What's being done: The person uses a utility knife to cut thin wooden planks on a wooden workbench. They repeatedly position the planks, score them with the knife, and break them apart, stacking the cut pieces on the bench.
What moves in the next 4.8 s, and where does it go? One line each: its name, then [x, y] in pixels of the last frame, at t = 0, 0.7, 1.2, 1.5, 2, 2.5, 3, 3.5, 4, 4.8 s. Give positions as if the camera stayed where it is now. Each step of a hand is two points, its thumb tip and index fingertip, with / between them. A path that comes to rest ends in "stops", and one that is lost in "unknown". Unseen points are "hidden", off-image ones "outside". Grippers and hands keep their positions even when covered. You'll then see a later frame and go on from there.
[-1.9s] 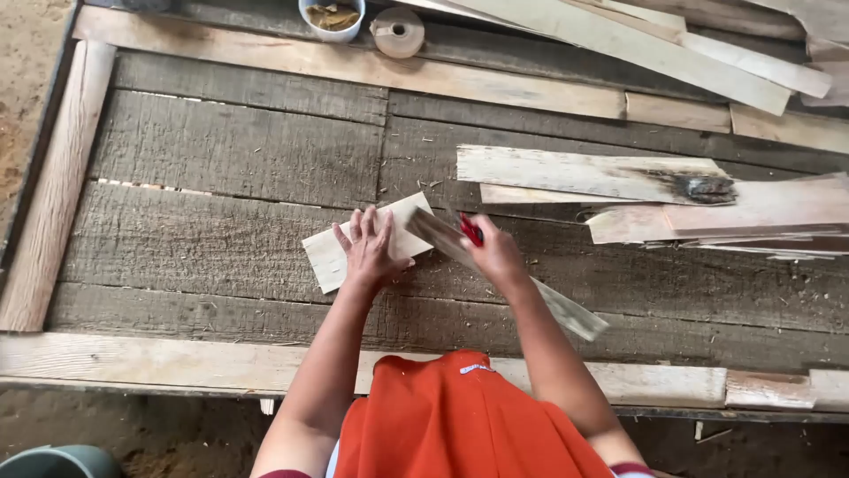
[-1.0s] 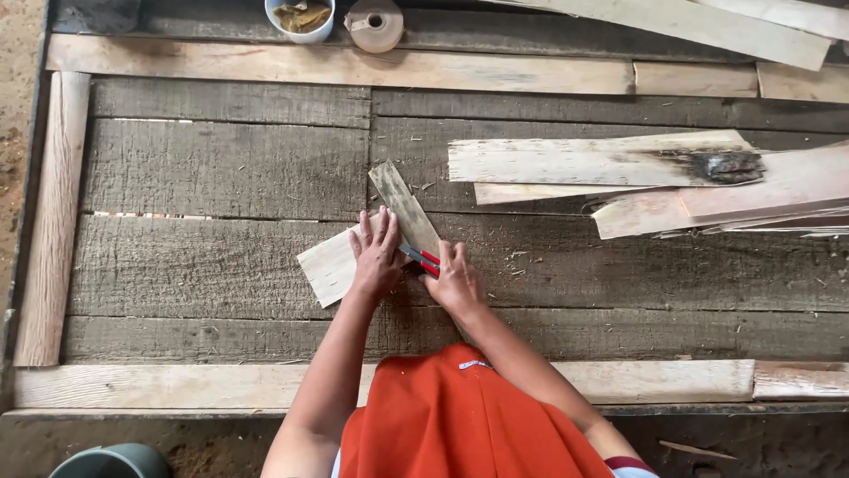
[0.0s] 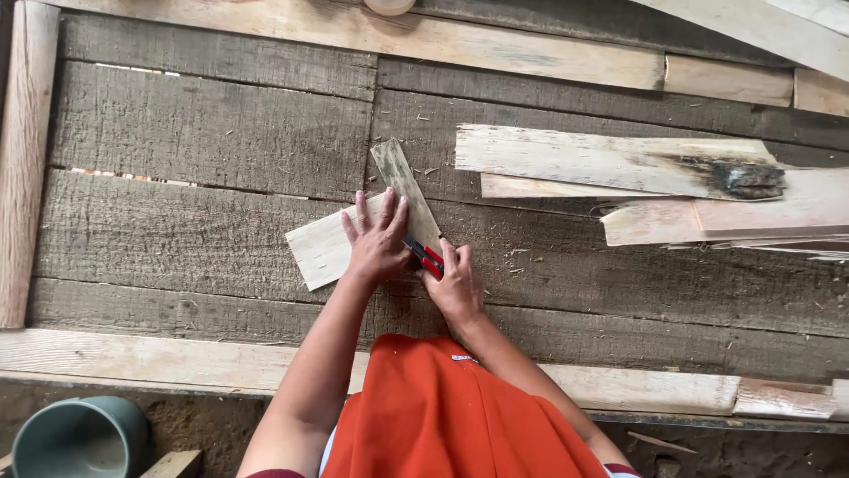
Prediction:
red utility knife: [430, 260] [445, 210] [429, 205] [430, 213] [441, 242] [448, 227] [425, 202] [442, 241] [455, 239] [431, 212]
left hand: [409, 254]/[406, 201] [421, 252]/[407, 200] stops
right hand: [419, 277]/[442, 242] [440, 220]/[446, 210] [428, 218]/[433, 201] [429, 232]/[433, 219] [440, 262]/[445, 252] [444, 242]/[451, 230] [424, 218]/[430, 209] [442, 257]/[447, 249] [449, 249]/[457, 240] [429, 235]/[440, 216]

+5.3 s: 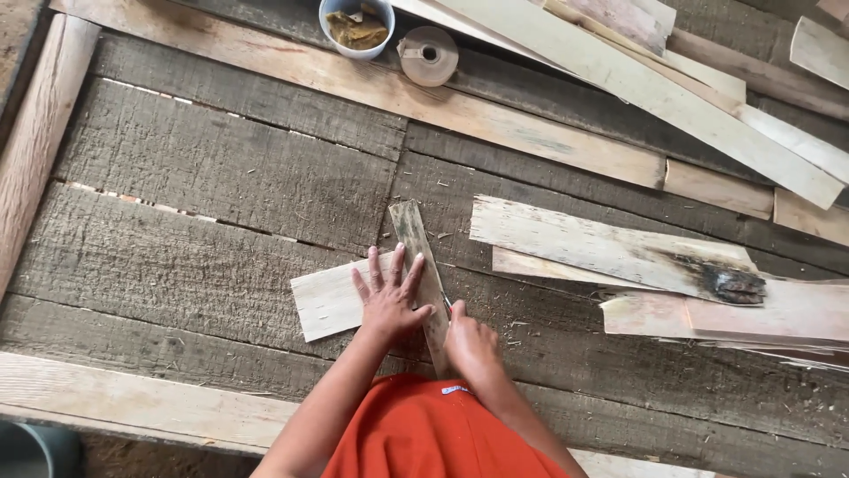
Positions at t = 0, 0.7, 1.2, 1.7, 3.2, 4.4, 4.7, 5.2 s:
short pale rectangular veneer piece: [363, 295] [363, 295] [363, 295] [363, 295] [363, 295] [352, 303] [341, 313] [389, 277]
narrow weathered wooden straightedge: [428, 304] [428, 304] [428, 304] [428, 304] [428, 304] [447, 290] [464, 272] [464, 272]
red utility knife: [451, 312] [439, 261] [441, 275] [445, 265] [438, 261] [511, 334] stops
left hand: [431, 311]/[420, 258] [429, 310]/[418, 257] [429, 312]/[420, 259] [429, 310]/[419, 258] [430, 310]/[420, 257] [386, 277]/[393, 244] [384, 268]/[401, 254] [310, 287]/[313, 273]
right hand: [451, 326]/[457, 309] [436, 271]/[441, 264] [435, 302]/[449, 280] [442, 279]/[449, 264] [441, 281]/[446, 263] [435, 335]/[452, 307] [413, 325]/[426, 293] [452, 300]/[456, 288]

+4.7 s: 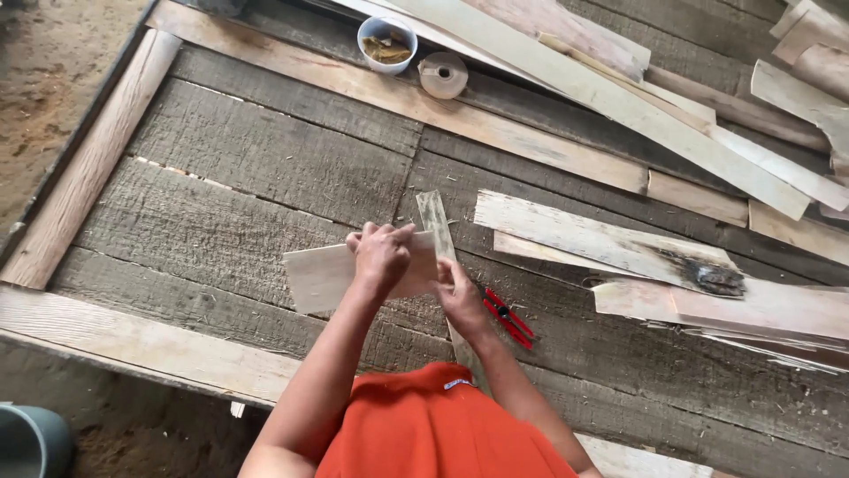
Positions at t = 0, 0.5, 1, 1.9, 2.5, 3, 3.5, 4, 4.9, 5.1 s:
short pale rectangular veneer piece: [361, 271] [405, 241] [367, 229] [241, 97] [234, 81] [229, 79] stops
left hand: [399, 245]/[414, 235] [334, 253]/[337, 242] [298, 233]/[303, 223] [189, 125]/[179, 102] [207, 89]/[182, 63] [204, 84]/[181, 63] [201, 103]/[180, 63] [209, 104]/[178, 60] [211, 93]/[184, 65] [209, 93]/[187, 66]
right hand: [423, 288]/[435, 264] [458, 277]/[462, 268] [428, 268]/[441, 254] [301, 139]/[312, 128] [273, 130]/[291, 101] [264, 126]/[279, 100] stops

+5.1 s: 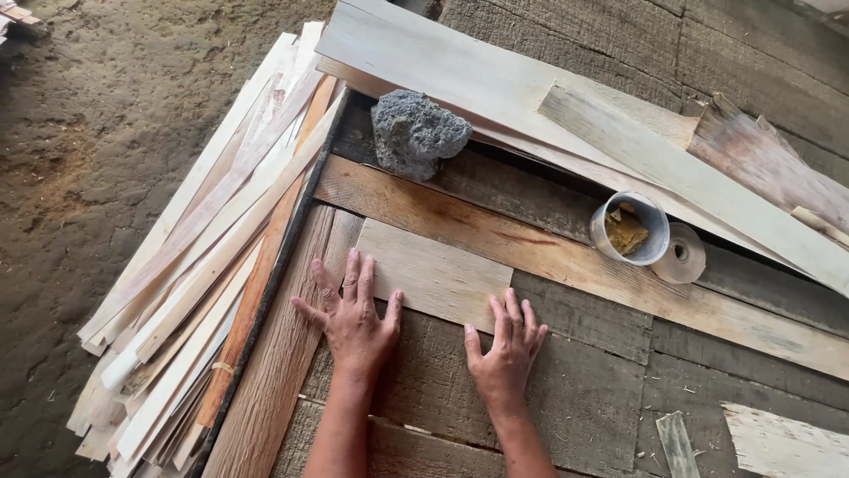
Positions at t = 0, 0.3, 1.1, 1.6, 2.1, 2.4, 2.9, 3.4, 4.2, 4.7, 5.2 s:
left hand: [402, 296]/[369, 257] [402, 298]/[367, 258] [304, 449]/[278, 404] [309, 401]/[298, 362] [390, 301]/[371, 265] [402, 298]/[373, 259] [403, 301]/[374, 261] [401, 305]/[372, 262] [400, 303]/[371, 263] [403, 302]/[373, 260] [406, 302]/[371, 255]
right hand: [467, 329]/[491, 299] [469, 332]/[495, 304] [307, 411]/[297, 372] [324, 393]/[305, 367] [459, 323]/[483, 302] [455, 320]/[486, 293] [440, 318]/[480, 277] stops

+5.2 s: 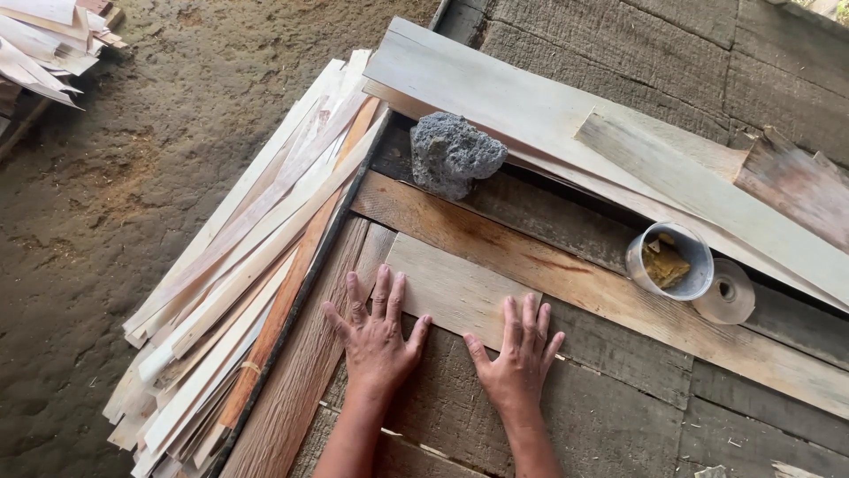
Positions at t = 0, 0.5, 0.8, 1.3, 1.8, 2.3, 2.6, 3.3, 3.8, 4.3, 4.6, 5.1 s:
narrow weathered wooden straightedge: [712, 473] [712, 473] [712, 473] [712, 473] outside outside outside outside outside outside outside outside
long veneer plank with dark knot: [800, 471] [800, 471] [800, 471] [800, 471] [800, 471] [800, 471] outside [647, 473] outside outside outside outside
left hand: [429, 322]/[399, 274] [426, 316]/[398, 276] [409, 389]/[394, 350] outside outside outside outside outside outside outside outside outside
right hand: [466, 339]/[509, 299] [466, 339]/[516, 302] [504, 383]/[540, 357] outside outside outside outside outside outside outside outside outside

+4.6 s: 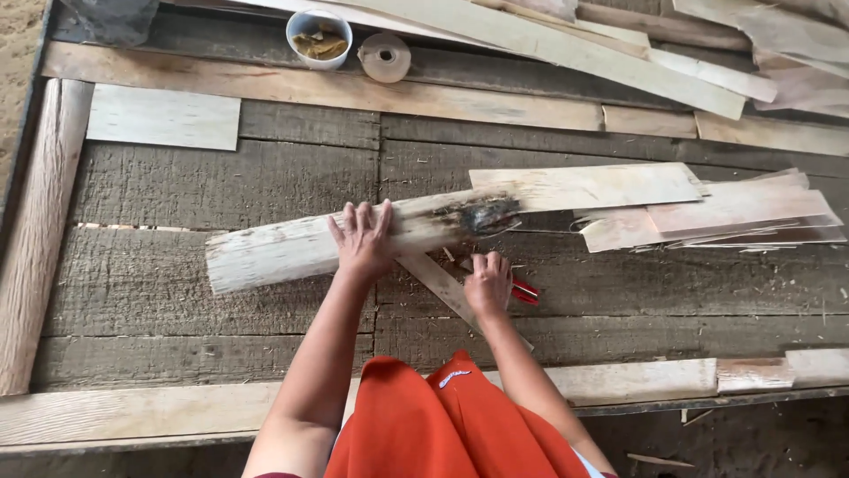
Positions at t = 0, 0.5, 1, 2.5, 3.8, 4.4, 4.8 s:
narrow weathered wooden straightedge: [448, 289] [450, 286] [442, 264] [405, 251] [399, 249] stops
red utility knife: [519, 288] [519, 288] [519, 288] hidden [451, 272] [442, 272] [432, 269]
long veneer plank with dark knot: [363, 240] [334, 251] [277, 273] [355, 270] stops
left hand: [394, 262]/[386, 206] [356, 278]/[352, 215] [323, 269]/[288, 224] [408, 269]/[393, 231] stops
right hand: [477, 277]/[475, 261] [424, 291]/[435, 269] [433, 281]/[449, 261] [425, 294]/[420, 264] [440, 245]/[442, 245] [435, 245]/[435, 245] [416, 275]/[425, 260]

